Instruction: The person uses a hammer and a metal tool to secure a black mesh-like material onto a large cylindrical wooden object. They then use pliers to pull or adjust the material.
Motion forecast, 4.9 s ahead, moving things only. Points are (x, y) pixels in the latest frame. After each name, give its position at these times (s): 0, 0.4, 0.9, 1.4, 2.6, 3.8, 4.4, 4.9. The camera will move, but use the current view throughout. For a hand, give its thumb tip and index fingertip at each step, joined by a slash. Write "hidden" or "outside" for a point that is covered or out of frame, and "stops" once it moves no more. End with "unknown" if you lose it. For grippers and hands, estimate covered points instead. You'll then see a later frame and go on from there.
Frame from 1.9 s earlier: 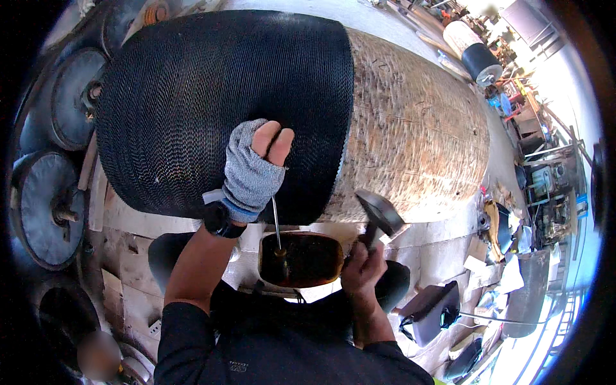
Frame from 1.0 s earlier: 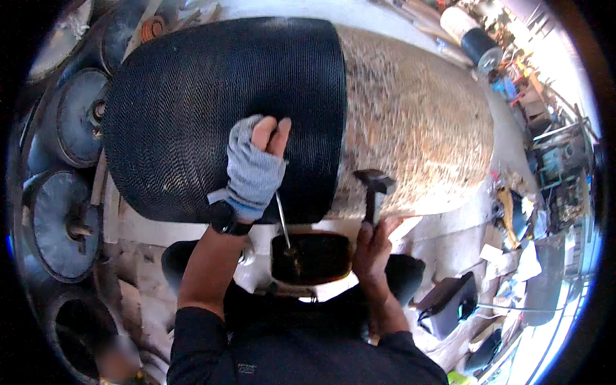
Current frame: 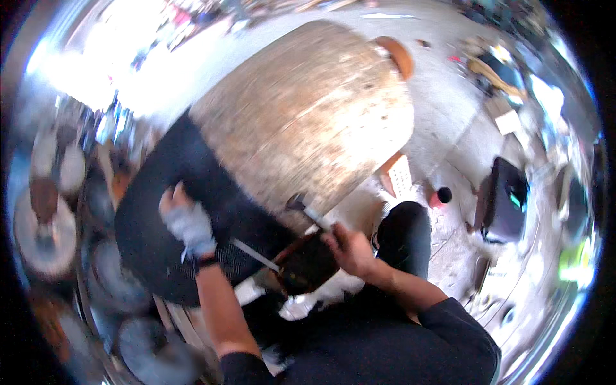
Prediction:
metal-headed hammer: (308, 211) (333, 217) (356, 222) (351, 231) (360, 221) (287, 189) stops
large wooden drum half covered in black mesh: (262, 164) (267, 149) (233, 159) (223, 166) (257, 156) (224, 160) (226, 161) (221, 162)
left hand: (188, 199)/(181, 184) (166, 194)/(163, 185) (137, 203)/(131, 199) (130, 213)/(123, 209) (157, 187)/(151, 184) (247, 199)/(223, 170) (255, 197)/(217, 167) (260, 204)/(221, 176)
right hand: (327, 238)/(335, 237) (350, 246)/(353, 248) (379, 253)/(373, 238) (379, 255)/(367, 250) (373, 246)/(371, 244) (299, 218)/(306, 215) (298, 216)/(302, 208) (303, 217)/(307, 207)

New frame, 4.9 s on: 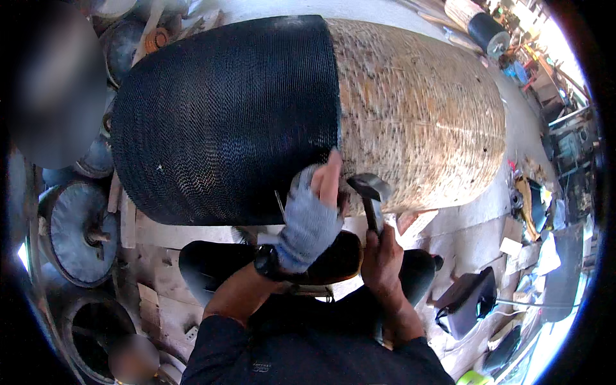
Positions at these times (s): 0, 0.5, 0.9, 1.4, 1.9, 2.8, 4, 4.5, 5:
metal-headed hammer: (371, 196) (383, 204) (364, 192) (377, 204) (426, 258) (377, 198) (371, 213) (363, 222) (358, 224)
large wooden drum half covered in black mesh: (313, 117) (306, 118) (306, 118) (306, 118) (304, 117) (304, 118) (335, 160) (331, 161) (326, 159)
left hand: (342, 201)/(334, 154) (338, 262)/(336, 258) (340, 263)/(336, 259) (335, 244)/(332, 231) (294, 127)/(298, 104) (294, 118)/(297, 99) (317, 185)/(323, 173) (331, 218)/(334, 201) (341, 219)/(338, 189)
right hand: (369, 236)/(378, 229) (370, 233)/(373, 225) (370, 231)/(373, 227) (374, 237)/(374, 233) (375, 239)/(377, 237) (370, 230)/(374, 229) (369, 243)/(376, 242) (363, 252)/(369, 248) (362, 255)/(367, 249)

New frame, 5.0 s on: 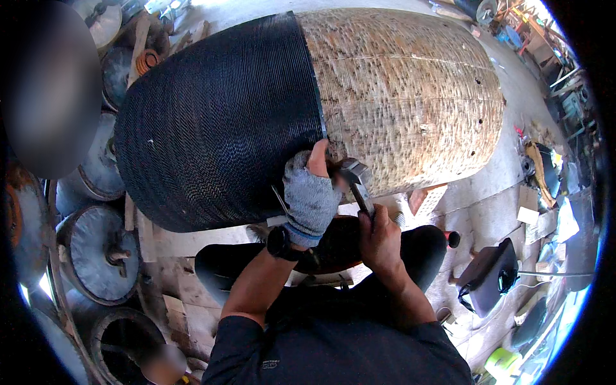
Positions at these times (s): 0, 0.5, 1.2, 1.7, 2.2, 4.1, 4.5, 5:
metal-headed hammer: (355, 182) (374, 188) (362, 179) (407, 208) (377, 170) (369, 176) (370, 186) (374, 204)
large wooden drum half covered in black mesh: (308, 114) (305, 113) (298, 112) (298, 112) (294, 114) (299, 119) (313, 129) (325, 137)
left hand: (334, 176)/(323, 139) (343, 202)/(331, 169) (353, 254)/(352, 245) (321, 200)/(322, 184) (284, 121)/(286, 104) (281, 113)/(282, 94) (274, 112)/(279, 90) (333, 204)/(334, 187)
right hand: (365, 216)/(370, 210) (367, 216)/(375, 209) (365, 216)/(372, 213) (375, 224)/(379, 219) (377, 205)/(376, 212) (368, 212)/(376, 207) (369, 216)/(378, 214) (374, 235)/(380, 229)

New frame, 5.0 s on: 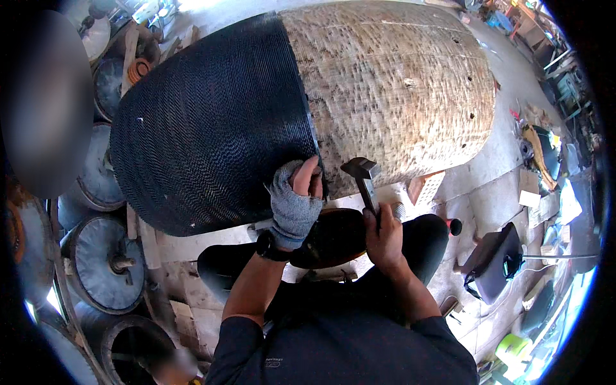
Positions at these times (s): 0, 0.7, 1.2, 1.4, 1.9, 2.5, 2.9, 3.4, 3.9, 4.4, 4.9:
metal-headed hammer: (364, 179) (361, 182) (358, 183) (349, 182) (352, 182) (353, 183) (355, 179) (401, 202) (375, 186) (361, 175) (359, 170)
large wooden drum half covered in black mesh: (303, 109) (298, 112) (302, 108) (291, 102) (295, 105) (302, 106) (286, 111) (286, 111) (286, 111) (288, 109) (292, 112)
left hand: (316, 178)/(314, 157) (328, 179)/(316, 145) (321, 181)/(315, 159) (327, 180)/(314, 154) (333, 179)/(319, 148) (340, 208)/(332, 183) (348, 243)/(345, 238) (354, 243)/(352, 235) (287, 144)/(283, 127) (260, 107)/(261, 86) (261, 109)/(260, 86)
right hand: (366, 214)/(373, 207) (361, 218)/(368, 207) (363, 222)/(369, 214) (355, 220)/(363, 210) (359, 217)/(370, 212) (362, 217)/(372, 214) (365, 216)/(370, 211) (370, 218)/(374, 212) (366, 218)/(369, 211) (362, 212)/(368, 208) (364, 209)/(368, 210)

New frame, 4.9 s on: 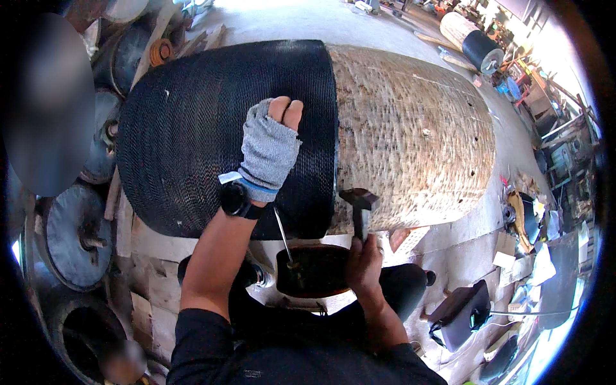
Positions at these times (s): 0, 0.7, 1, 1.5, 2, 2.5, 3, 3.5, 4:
metal-headed hammer: (360, 208) (392, 236) (403, 245) (362, 213) (370, 223) (392, 240) (364, 225) (362, 234) (358, 233)
large wooden drum half covered in black mesh: (313, 138) (310, 146) (308, 146) (306, 148) (303, 146) (306, 148) (317, 164) (331, 171) (331, 172)
left hand: (290, 126)/(298, 104) (293, 124)/(302, 103) (293, 125)/(303, 102) (293, 127)/(301, 103) (293, 127)/(300, 104) (294, 123)/(302, 101) (290, 117)/(297, 99) (327, 227)/(334, 208) (331, 224)/(336, 200)
right hand: (357, 245)/(360, 247) (367, 252)/(369, 246) (370, 258)/(369, 254) (362, 250)/(367, 252) (361, 255)/(366, 250) (364, 256)/(370, 251) (358, 252)/(365, 252) (360, 267)/(363, 265) (359, 266)/(363, 263)

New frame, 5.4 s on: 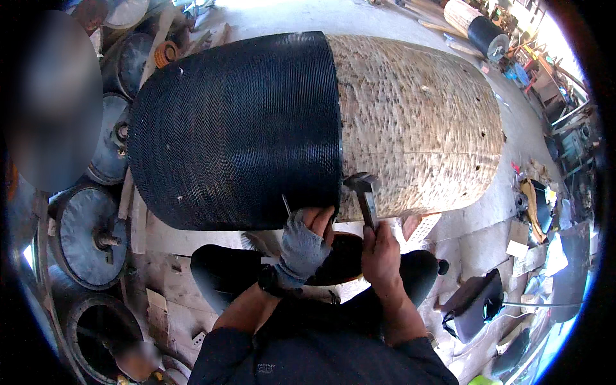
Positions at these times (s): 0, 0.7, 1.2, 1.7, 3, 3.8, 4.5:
metal-headed hammer: (365, 193) (363, 196) (388, 205) (369, 198) (375, 196) (349, 265) (309, 277)
large wooden drum half covered in black mesh: (318, 130) (310, 130) (310, 130) (311, 129) (306, 130) (343, 154) (349, 149)
left hand: (328, 229)/(332, 207) (308, 220)/(311, 203) (287, 192)/(287, 176) (280, 133)/(283, 117) (282, 132)/(284, 118) (274, 125)/(276, 112) (244, 111)/(236, 99)
right hand: (372, 230)/(376, 232) (368, 233)/(372, 236) (370, 236)/(373, 232) (366, 231)/(368, 230) (364, 227)/(356, 236) (356, 275)/(365, 262) (385, 291)/(392, 297)

